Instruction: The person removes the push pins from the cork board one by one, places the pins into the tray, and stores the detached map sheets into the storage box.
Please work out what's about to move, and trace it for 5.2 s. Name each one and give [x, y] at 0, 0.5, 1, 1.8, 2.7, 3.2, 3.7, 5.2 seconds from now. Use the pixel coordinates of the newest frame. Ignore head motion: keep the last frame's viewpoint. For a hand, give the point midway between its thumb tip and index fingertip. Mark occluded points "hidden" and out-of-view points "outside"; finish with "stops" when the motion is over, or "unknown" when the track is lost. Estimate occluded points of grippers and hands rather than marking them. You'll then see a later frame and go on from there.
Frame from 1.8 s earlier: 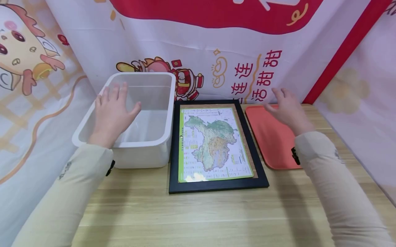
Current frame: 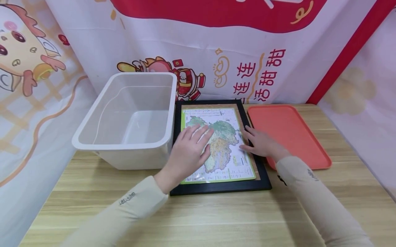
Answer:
left hand: [208, 137] [202, 137] [190, 136] [183, 135] [183, 135] [183, 136] [184, 136] [181, 134]

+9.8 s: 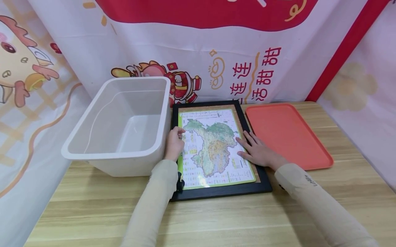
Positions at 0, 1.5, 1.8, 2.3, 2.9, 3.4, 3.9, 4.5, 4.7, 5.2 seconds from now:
small push pin: hidden hidden hidden [189, 139] [194, 138] [203, 137] [217, 141] [234, 147] [237, 148] [249, 150]
left hand: [180, 137] [182, 138] [182, 137] [188, 139] [191, 137] [202, 135] [215, 137] [231, 144] [236, 145] [245, 145]

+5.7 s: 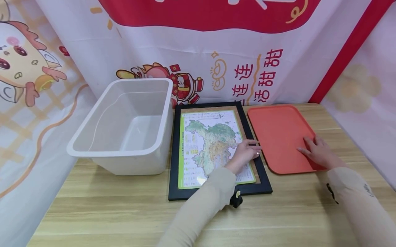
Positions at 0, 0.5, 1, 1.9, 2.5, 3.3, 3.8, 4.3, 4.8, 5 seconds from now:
small push pin: [258, 153] [265, 155] [269, 158] [275, 163] [275, 163] [275, 163] [275, 163] [275, 163] hidden hidden
left hand: [255, 147] [262, 150] [267, 153] [263, 149] [246, 155] [200, 144] [187, 139] [184, 139] [185, 133] [182, 132]
right hand: [297, 143] [297, 143] [298, 143] [298, 143] [297, 143] [296, 143] [272, 136] [254, 136] [247, 144] [246, 145]

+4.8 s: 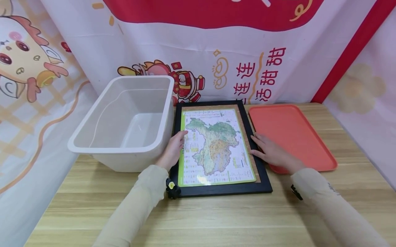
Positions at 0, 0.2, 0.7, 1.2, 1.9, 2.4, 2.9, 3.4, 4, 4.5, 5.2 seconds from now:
laminated map sheet with green border: [214, 145] [214, 145] [214, 145] [215, 146] [216, 145] [218, 145] [219, 144] [219, 141] [222, 141] [220, 139] [205, 130]
left hand: [185, 131] [183, 130] [184, 130] [189, 130] [181, 124] [177, 126] [181, 131] [186, 127] [192, 122] [192, 116] [185, 102]

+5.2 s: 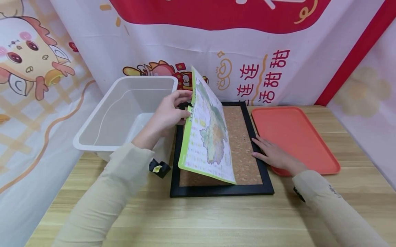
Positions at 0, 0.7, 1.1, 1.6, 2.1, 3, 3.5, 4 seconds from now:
laminated map sheet with green border: [209, 130] [187, 99] [162, 97] [140, 100] [144, 108] [140, 113] [135, 108] hidden
left hand: [189, 103] [149, 73] [117, 69] [88, 79] [96, 98] [96, 108] [93, 102] unknown

